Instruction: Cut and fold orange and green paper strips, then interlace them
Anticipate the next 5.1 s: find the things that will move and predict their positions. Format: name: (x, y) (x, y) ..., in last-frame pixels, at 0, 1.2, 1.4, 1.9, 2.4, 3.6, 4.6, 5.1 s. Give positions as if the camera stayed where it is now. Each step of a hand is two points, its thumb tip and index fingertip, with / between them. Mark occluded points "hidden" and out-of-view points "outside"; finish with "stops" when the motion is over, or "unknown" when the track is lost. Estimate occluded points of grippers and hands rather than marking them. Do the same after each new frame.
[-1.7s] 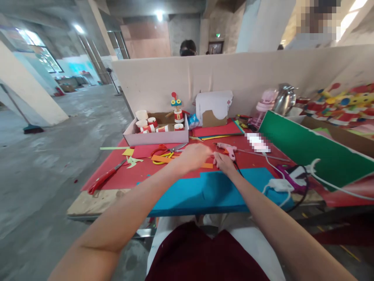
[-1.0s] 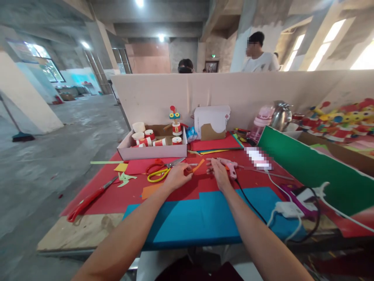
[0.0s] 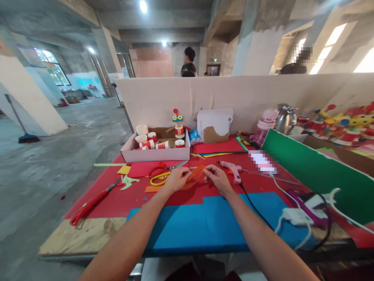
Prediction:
orange paper strip: (157, 188) (157, 188) (157, 188) (192, 181) (195, 180) (190, 202) (188, 195) (187, 192)
orange paper strip: (198, 171) (194, 172) (192, 168) (183, 159) hidden (184, 173) (167, 163) (167, 163)
left hand: (190, 173)/(189, 178) (189, 172)/(187, 178) (187, 169)/(185, 175) (179, 163)/(181, 165) (192, 172)/(192, 174) (176, 169)/(177, 171) (176, 179)/(176, 182) (181, 193)/(179, 197)
right hand: (203, 170)/(205, 172) (203, 171)/(204, 174) (205, 169)/(205, 172) (209, 171)/(207, 166) (199, 173)/(198, 168) (201, 179)/(202, 190) (202, 172)/(202, 167) (188, 195)/(187, 191)

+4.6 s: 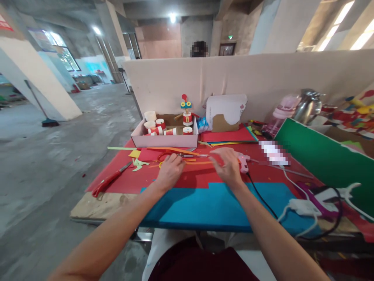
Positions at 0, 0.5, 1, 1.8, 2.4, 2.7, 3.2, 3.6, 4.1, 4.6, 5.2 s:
orange paper strip: (194, 180) (193, 178) (193, 178) (194, 178) (195, 180) (195, 181) (195, 181) (195, 180) (195, 180) (199, 177) (202, 180)
left hand: (183, 165)/(183, 168) (187, 179)/(185, 182) (185, 177)/(186, 180) (185, 176)/(185, 179) (187, 176)/(185, 180) (185, 176)/(185, 179) (185, 175)/(185, 178) (184, 174)/(186, 178) (184, 175)/(186, 178) (192, 175)/(197, 177) (199, 181)/(203, 180)
right hand: (209, 160)/(209, 155) (194, 181)/(193, 177) (197, 177)/(198, 181) (198, 177)/(200, 179) (198, 176)/(200, 180) (199, 175)/(202, 179) (199, 175)/(202, 178) (200, 175)/(202, 178) (198, 175)/(200, 177) (199, 175)/(200, 178) (216, 175)/(216, 178)

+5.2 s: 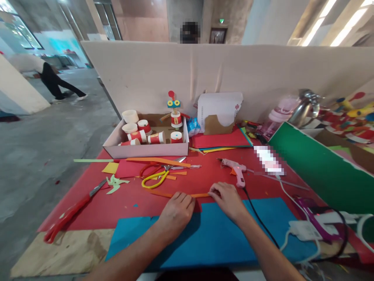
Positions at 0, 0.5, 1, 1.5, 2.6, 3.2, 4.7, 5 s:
left hand: (191, 204)/(195, 199) (193, 205)/(197, 199) (193, 206)/(199, 197) (193, 205)/(198, 198) (193, 204)/(198, 198) (193, 206)/(199, 198) (164, 195)/(167, 198) (160, 195)/(166, 194)
right hand: (209, 191)/(210, 195) (210, 191)/(211, 196) (210, 190)/(211, 195) (214, 192)/(213, 194) (220, 187)/(222, 193) (197, 220)/(197, 197) (191, 220)/(190, 195) (192, 219)/(190, 193)

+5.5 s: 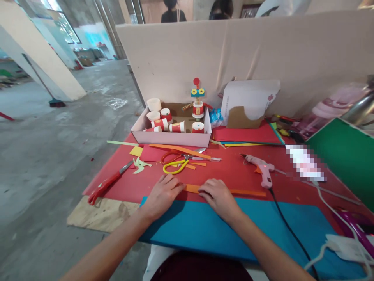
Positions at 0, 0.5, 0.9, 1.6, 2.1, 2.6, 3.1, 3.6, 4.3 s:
orange paper strip: (198, 189) (198, 188) (198, 187) (199, 188) (200, 187) (199, 187) (198, 187) (213, 187) (220, 188)
left hand: (182, 188)/(184, 187) (179, 184)/(182, 188) (179, 183)/(179, 185) (180, 182)/(178, 186) (177, 184)/(176, 187) (176, 184)/(176, 187) (177, 184)/(176, 187) (176, 181)/(175, 186) (193, 207)/(189, 188)
right hand: (198, 192)/(197, 192) (200, 188)/(199, 191) (201, 186)/(202, 189) (202, 186)/(203, 190) (202, 186)/(203, 189) (202, 185)/(204, 189) (201, 185)/(196, 181) (183, 208)/(185, 186) (194, 210)/(190, 188)

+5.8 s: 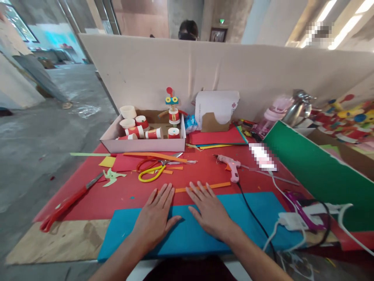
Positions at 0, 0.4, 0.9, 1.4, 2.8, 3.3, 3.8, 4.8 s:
orange paper strip: (192, 188) (192, 188) (187, 188) (195, 188) (183, 188) (190, 187) stops
left hand: (179, 214)/(176, 188) (196, 212)/(190, 187) (170, 213)/(165, 189) (159, 212)/(154, 190) (214, 203)/(207, 184) (172, 207)/(170, 187) (157, 208)/(158, 189) (157, 208)/(157, 190)
right hand: (188, 206)/(185, 188) (199, 204)/(196, 187) (206, 203)/(203, 185) (171, 221)/(173, 191) (213, 201)/(217, 181) (214, 201)/(216, 180) (191, 208)/(196, 181) (210, 202)/(211, 182)

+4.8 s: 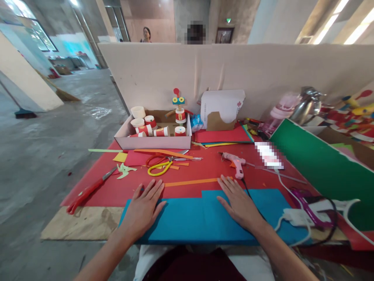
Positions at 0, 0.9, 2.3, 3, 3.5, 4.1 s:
orange paper strip: (193, 182) (181, 183) (181, 183) stops
left hand: (164, 200)/(165, 184) (200, 196)/(198, 180) (161, 199)/(163, 183) (154, 190)/(153, 177) (179, 153)/(180, 157) (169, 155)/(173, 154)
right hand: (215, 197)/(216, 179) (201, 196)/(205, 180) (179, 201)/(180, 182) (202, 184)/(204, 168) (211, 155)/(207, 161) (213, 152)/(206, 162)

